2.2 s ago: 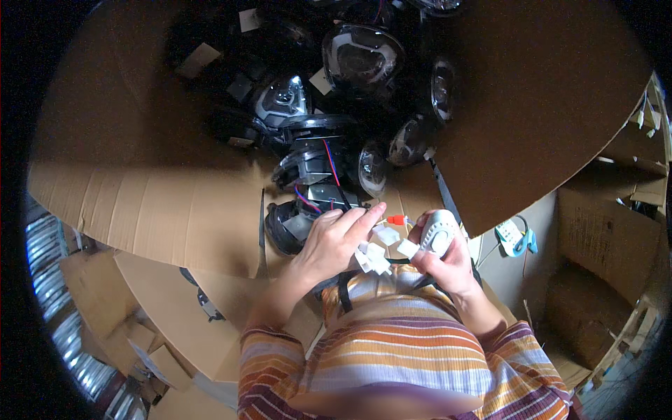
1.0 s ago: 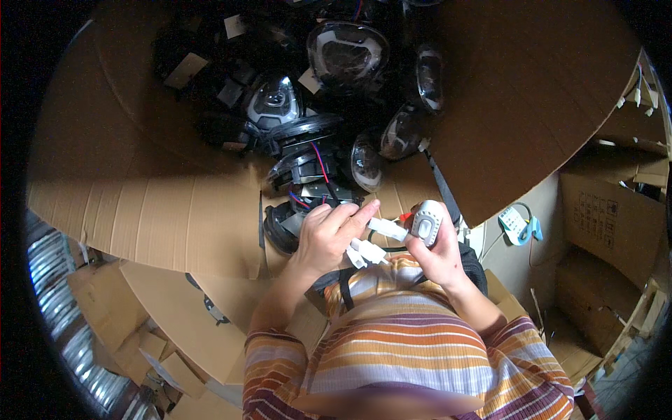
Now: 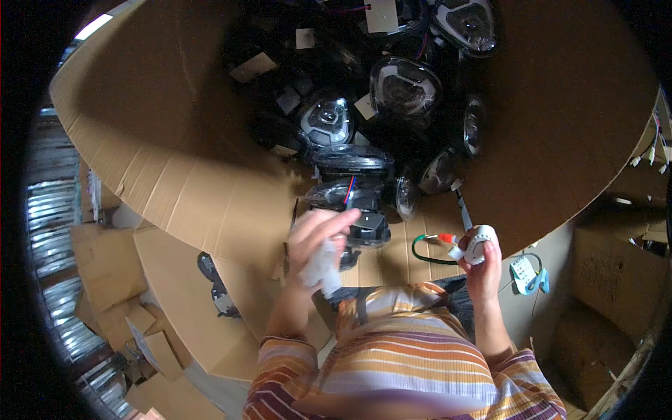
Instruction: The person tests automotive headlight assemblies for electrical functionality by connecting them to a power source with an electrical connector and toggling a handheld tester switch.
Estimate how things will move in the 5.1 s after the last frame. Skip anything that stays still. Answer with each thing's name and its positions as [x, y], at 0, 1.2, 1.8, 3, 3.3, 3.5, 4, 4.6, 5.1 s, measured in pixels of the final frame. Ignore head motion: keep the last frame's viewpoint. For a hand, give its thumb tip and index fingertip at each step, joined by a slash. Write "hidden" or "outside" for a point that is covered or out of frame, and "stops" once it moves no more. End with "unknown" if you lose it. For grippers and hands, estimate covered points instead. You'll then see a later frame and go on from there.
white handheld tester switch with wires: [478, 245] [475, 245] [470, 249] [463, 249] [465, 252] [459, 251] [455, 263] [457, 266] [451, 271]
bunch of black headlights with white connectors: [350, 199] [331, 178] [329, 183] [324, 183] [324, 181] [325, 177] [324, 188] [351, 209] [343, 211]
left hand: [344, 234]/[353, 216] [312, 87]/[310, 92] [320, 96]/[318, 99] [305, 128]/[307, 114] [298, 125]/[297, 121] [306, 131]/[312, 122] [356, 250]/[354, 237] [381, 284]/[400, 267] [389, 284]/[404, 266]
right hand: [489, 239]/[474, 233] [483, 239]/[466, 236] [475, 244]/[461, 242] [467, 248]/[456, 243] [467, 251]/[455, 245] [462, 250]/[452, 244] [443, 278]/[445, 253] [439, 290]/[441, 258] [439, 290]/[439, 260]

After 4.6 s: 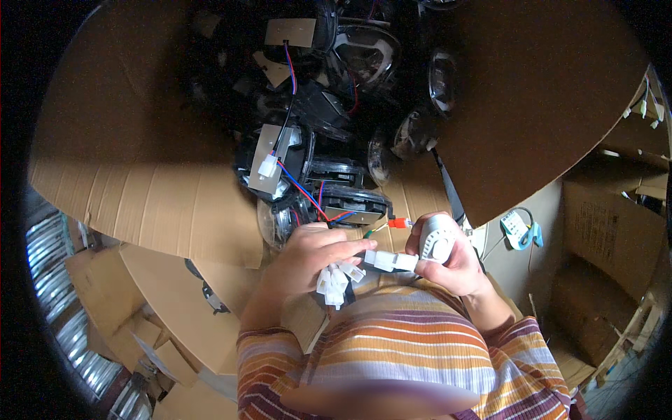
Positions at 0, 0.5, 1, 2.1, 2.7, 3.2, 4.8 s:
white handheld tester switch with wires: [438, 238] [432, 243] [423, 240] [451, 228] [441, 237] [447, 255] [440, 264]
bunch of black headlights with white connectors: [310, 189] [301, 192] [298, 189] [287, 181] [266, 182] [288, 219] [324, 199]
left hand: [356, 266]/[373, 245] [366, 264]/[379, 243] [362, 252]/[369, 237] [251, 132]/[246, 125] [183, 228]/[188, 196] [349, 274]/[352, 253] [374, 285]/[372, 274]
right hand: [420, 267]/[418, 231] [421, 265]/[417, 231] [421, 247]/[412, 232] [456, 232]/[440, 222] [433, 248]/[430, 230] [431, 274]/[433, 244] [431, 283]/[429, 254]

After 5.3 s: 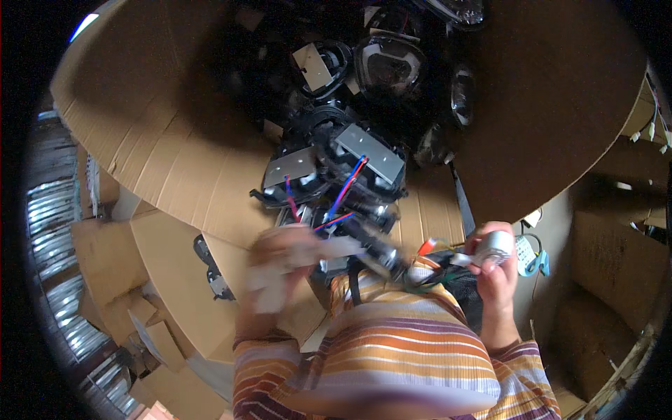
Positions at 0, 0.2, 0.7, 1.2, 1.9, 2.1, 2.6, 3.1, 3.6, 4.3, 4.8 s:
white handheld tester switch with wires: [494, 249] [500, 247] [458, 243] [439, 232] [448, 234] [447, 235] [458, 225] [445, 231] [455, 228] [451, 229] [449, 233]
bunch of black headlights with white connectors: [336, 194] [289, 236] [189, 276] [212, 268] stops
black headlight with metal bracket: hidden [328, 138] [328, 138] [328, 138] [327, 133] [338, 141] [363, 186] [360, 187] [357, 192] [326, 156] [332, 144]
left hand: [301, 258]/[310, 245] [135, 352]/[132, 335] [127, 307]/[132, 304] [236, 263]/[228, 253] [360, 122]/[364, 120] [366, 170]/[376, 164] [387, 228]/[396, 224] [381, 234]/[391, 228] [389, 244]/[400, 237] [298, 69]/[305, 71] [309, 73]/[301, 72]
right hand: [481, 265]/[477, 235] [486, 265]/[488, 231] [448, 257]/[452, 230] [431, 246]/[435, 218] [437, 250]/[443, 221] [432, 253]/[438, 221] [439, 248]/[443, 213] [437, 252]/[438, 221] [447, 241]/[446, 220] [439, 243]/[445, 219] [437, 247]/[443, 223]

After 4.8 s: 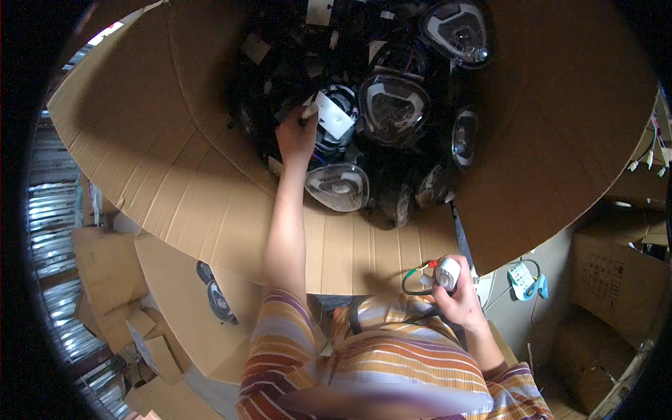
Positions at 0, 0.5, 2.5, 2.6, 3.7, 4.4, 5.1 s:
white handheld tester switch with wires: [447, 273] [442, 277] [485, 280] [486, 280] [464, 302] [473, 293] [468, 295]
black headlight with metal bracket: [337, 186] [307, 214] [341, 251] [341, 251] [339, 251] stops
black headlight with metal bracket: [333, 115] [310, 171] [373, 238] stops
left hand: [314, 112]/[306, 110] [261, 205]/[253, 172] [440, 292]/[445, 272] [440, 292]/[446, 272] [422, 311]/[422, 313] [433, 313]/[429, 313] [431, 313]/[426, 312]
right hand: [435, 286]/[442, 264] [432, 290]/[437, 268] [484, 286]/[481, 270] [481, 288]/[482, 269] [447, 327]/[450, 295] [469, 302]/[465, 285] [468, 298]/[462, 287]

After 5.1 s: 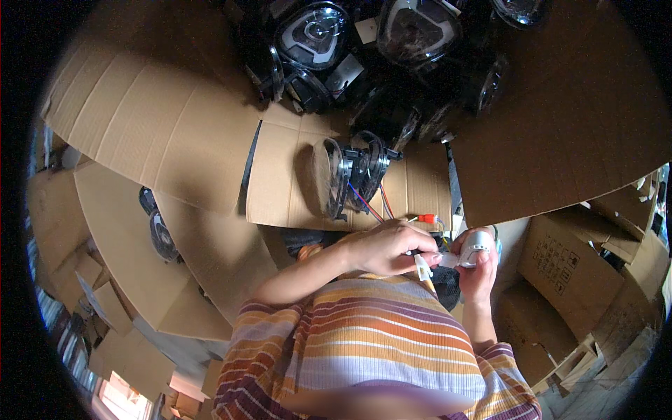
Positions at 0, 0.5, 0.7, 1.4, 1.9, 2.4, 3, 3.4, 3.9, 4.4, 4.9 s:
white handheld tester switch with wires: [476, 248] [510, 274] [521, 282] [547, 303] [495, 266] [465, 262] [489, 266] [465, 251] [451, 236] stops
black headlight with metal bracket: [332, 178] [354, 201] [394, 197] [321, 153] [325, 152] [327, 153] [326, 152] [325, 154] [335, 174] [342, 175] [333, 179]
black headlight with metal bracket: [368, 168] [389, 190] [426, 198] [493, 254] [488, 231] [460, 232] [468, 232] stops
black headlight with clear lens: hidden hidden hidden hidden [377, 116] [377, 116] [377, 116] [379, 122] [381, 131] [395, 141] [387, 139]
black headlight with clear lens: hidden hidden hidden hidden hidden hidden hidden hidden [335, 127] [349, 128] [343, 132]
left hand: [434, 263]/[425, 261] [433, 305]/[433, 292] [428, 293]/[442, 280] [391, 163]/[388, 158] [400, 158]/[395, 153] [407, 156]/[404, 147] [400, 169]/[407, 157] [395, 174]/[397, 164] [381, 219]/[379, 225] [389, 235]/[385, 242] [390, 245]/[394, 243]
right hand: [479, 252]/[466, 238] [421, 310]/[409, 261] [426, 304]/[416, 274] [556, 311]/[551, 292] [506, 257]/[498, 257] [468, 254]/[461, 255] [477, 277]/[487, 258] [452, 265]/[461, 241] [437, 254]/[440, 222] [433, 257]/[432, 228] [438, 250]/[439, 226]

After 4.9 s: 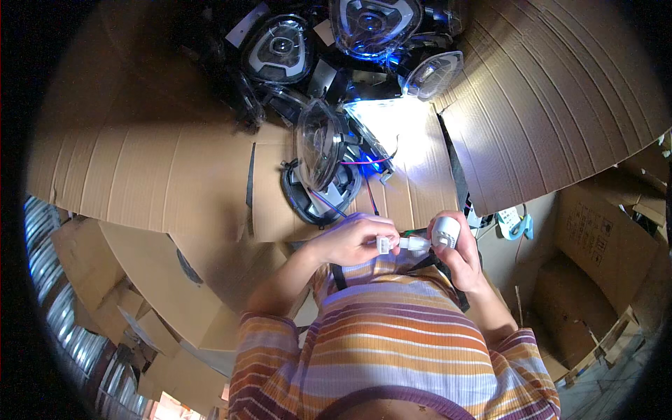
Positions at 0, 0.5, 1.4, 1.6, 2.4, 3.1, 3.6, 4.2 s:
white handheld tester switch with wires: [445, 233] [476, 217] [472, 227] [481, 226] [488, 223] [480, 220] [479, 216] [506, 214]
black headlight with metal bracket: [320, 192] [313, 190] [326, 197] [321, 194] [322, 198] [317, 200] [314, 202] [326, 226]
black headlight with clear lens: [320, 144] [313, 142] [317, 145] [321, 149] [319, 147] [315, 152] [308, 150] [291, 155]
left hand: [389, 250]/[393, 247] [380, 219]/[383, 208] [401, 171]/[408, 160] [403, 198]/[423, 185] [395, 212]/[417, 196] [400, 220]/[418, 204] [409, 224]/[424, 208] [300, 208]/[339, 200]
right hand: [438, 250]/[436, 223] [470, 220]/[466, 210] [456, 245]/[463, 216] [460, 244]/[469, 214] [466, 240]/[476, 211] [459, 238]/[469, 208] [482, 214]/[479, 203] [523, 211]/[506, 197]

